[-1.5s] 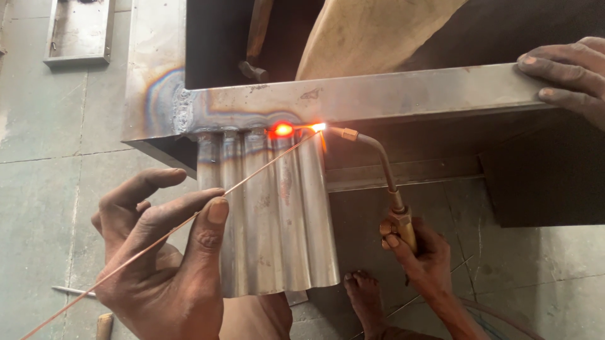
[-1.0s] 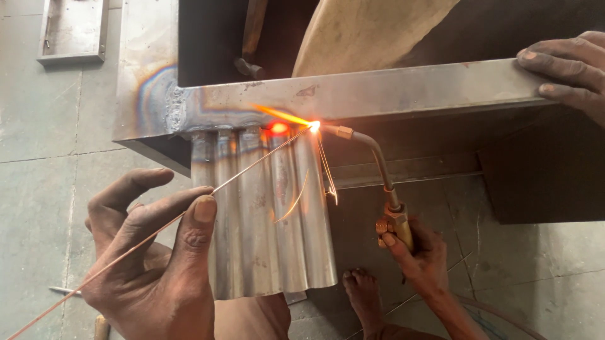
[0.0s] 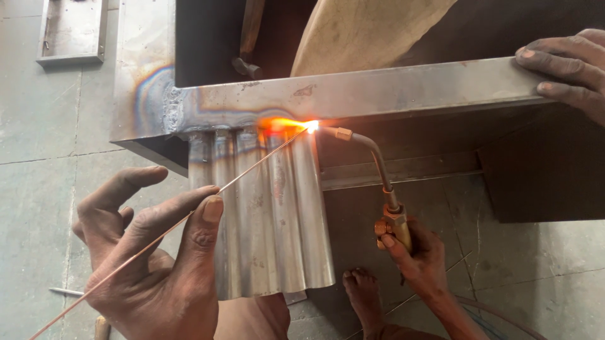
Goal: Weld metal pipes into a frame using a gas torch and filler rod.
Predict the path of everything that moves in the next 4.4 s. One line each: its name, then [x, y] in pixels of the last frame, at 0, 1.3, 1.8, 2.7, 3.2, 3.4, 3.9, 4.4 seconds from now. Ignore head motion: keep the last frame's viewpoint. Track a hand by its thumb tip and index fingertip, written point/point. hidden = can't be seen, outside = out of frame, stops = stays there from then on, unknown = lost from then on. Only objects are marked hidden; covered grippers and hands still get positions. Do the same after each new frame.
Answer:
thin copper-coloured filler rod: [187, 216] [189, 219] [188, 219] [198, 223] [197, 223] [199, 224] [205, 229] [201, 231]
left hand: [219, 206]/[202, 193] [227, 208]/[209, 195] [229, 208]/[208, 195] [235, 205]/[219, 192] [238, 204]/[218, 190] [238, 205]/[218, 189] [248, 209]/[223, 193] [246, 206]/[224, 188]

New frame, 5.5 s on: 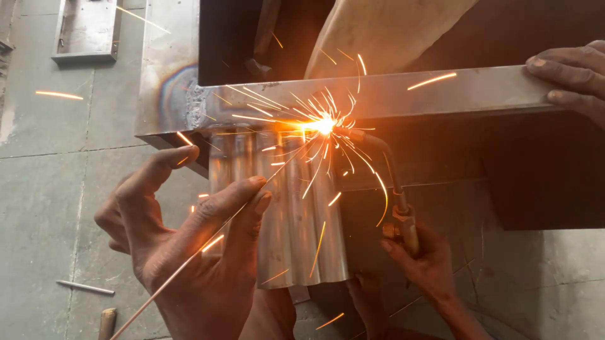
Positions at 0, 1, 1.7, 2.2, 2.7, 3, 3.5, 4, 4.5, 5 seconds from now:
thin copper-coloured filler rod: [224, 227] [187, 213] [196, 219] [200, 223] [204, 222] [205, 221] [209, 220] [214, 221] [210, 222] [206, 226]
left hand: [271, 202]/[252, 180] [255, 175]/[248, 164] [267, 179]/[254, 163] [267, 184]/[256, 168] [273, 182]/[260, 168] [272, 182]/[259, 164] [275, 179]/[263, 163] stops
right hand: [387, 244]/[396, 215] [387, 243]/[393, 229] [388, 243]/[396, 225] [388, 245]/[394, 224] [385, 244]/[391, 231] [389, 240]/[392, 225] [389, 244]/[397, 231] [388, 247]/[398, 213] [385, 246]/[397, 214] [389, 244]/[395, 226]

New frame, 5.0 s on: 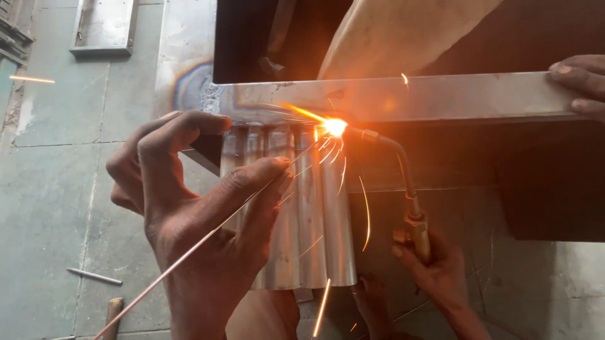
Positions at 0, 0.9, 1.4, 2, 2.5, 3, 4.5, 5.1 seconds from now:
thin copper-coloured filler rod: [217, 229] [189, 224] [198, 230] [200, 233] [200, 233] [199, 232] [209, 230] [189, 213]
left hand: [289, 184]/[280, 166] [262, 194]/[249, 178] [241, 203]/[227, 199] [246, 203]/[229, 195] [247, 200]/[227, 190] [254, 201]/[233, 191] [256, 199]/[241, 186] [191, 214]/[197, 208]

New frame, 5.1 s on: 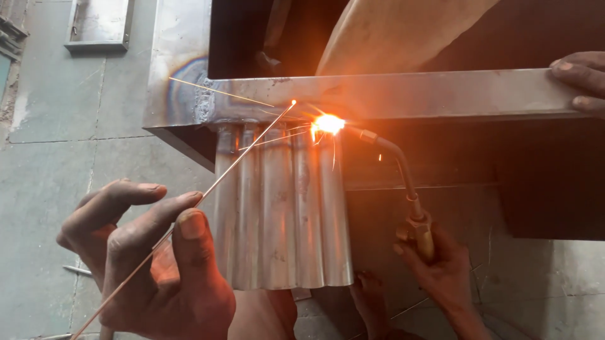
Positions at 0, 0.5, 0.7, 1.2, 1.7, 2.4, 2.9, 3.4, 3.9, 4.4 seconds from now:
thin copper-coloured filler rod: [189, 210] [192, 210] [191, 209] [188, 210] [188, 211] [187, 214] [234, 234] [242, 231] [251, 231] [244, 229]
left hand: [191, 210]/[197, 205] [199, 208]/[199, 207] [193, 212]/[193, 208] [187, 216]/[190, 216] [190, 216]/[195, 208] [185, 220]/[189, 219] [265, 213]/[255, 200] [273, 210]/[260, 196] [281, 207]/[266, 194] [276, 206]/[262, 194]

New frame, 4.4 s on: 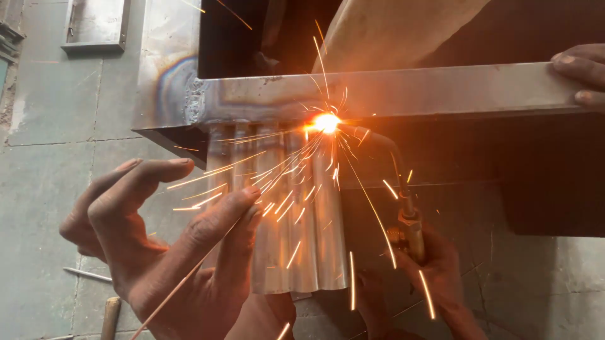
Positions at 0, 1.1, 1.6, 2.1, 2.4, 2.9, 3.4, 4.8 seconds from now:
brass gas welding torch: [406, 202] [468, 194] [523, 207] [402, 199] [387, 170] [397, 157] [367, 164] [352, 161]
thin copper-coloured filler rod: [230, 229] [130, 244] [98, 259] [68, 272] [52, 280] [22, 310] [8, 324] [15, 320]
left hand: [262, 205]/[248, 194] [114, 284]/[121, 262] unknown
right hand: [394, 252]/[401, 225] [470, 227]/[468, 203] [553, 271]/[538, 243] [411, 286]/[421, 254] [411, 272]/[423, 231] [421, 248]/[436, 211] [395, 255]/[407, 219] [382, 247]/[407, 218]

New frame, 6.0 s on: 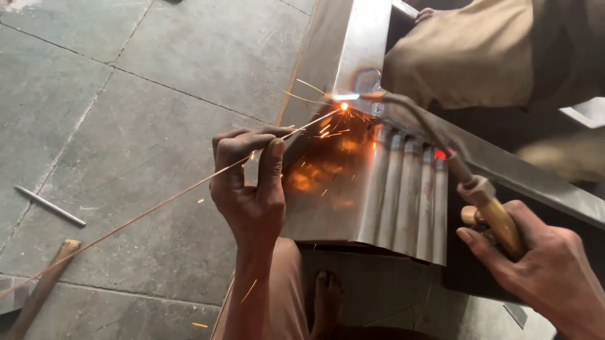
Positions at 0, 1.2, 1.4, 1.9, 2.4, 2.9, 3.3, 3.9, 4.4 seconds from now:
brass gas welding torch: [459, 169] [447, 172] [447, 171] [451, 172] [462, 175] [449, 171] stops
thin copper-coloured filler rod: [197, 185] [188, 186] [189, 186] [188, 191] [251, 175] [191, 194] [190, 198] [189, 174] [176, 177]
left hand: [278, 141]/[272, 142] [284, 139]/[280, 134] [282, 139]/[278, 134] [285, 141]/[282, 132] [287, 152]/[282, 147] [286, 145]/[283, 137] [286, 145]/[285, 137] [271, 141]/[271, 138] [264, 140]/[262, 136]
right hand: [466, 236]/[480, 213] [460, 238]/[481, 227] [460, 238]/[482, 229] [465, 241]/[484, 233] [484, 228]/[505, 218] [457, 234]/[474, 218] stops

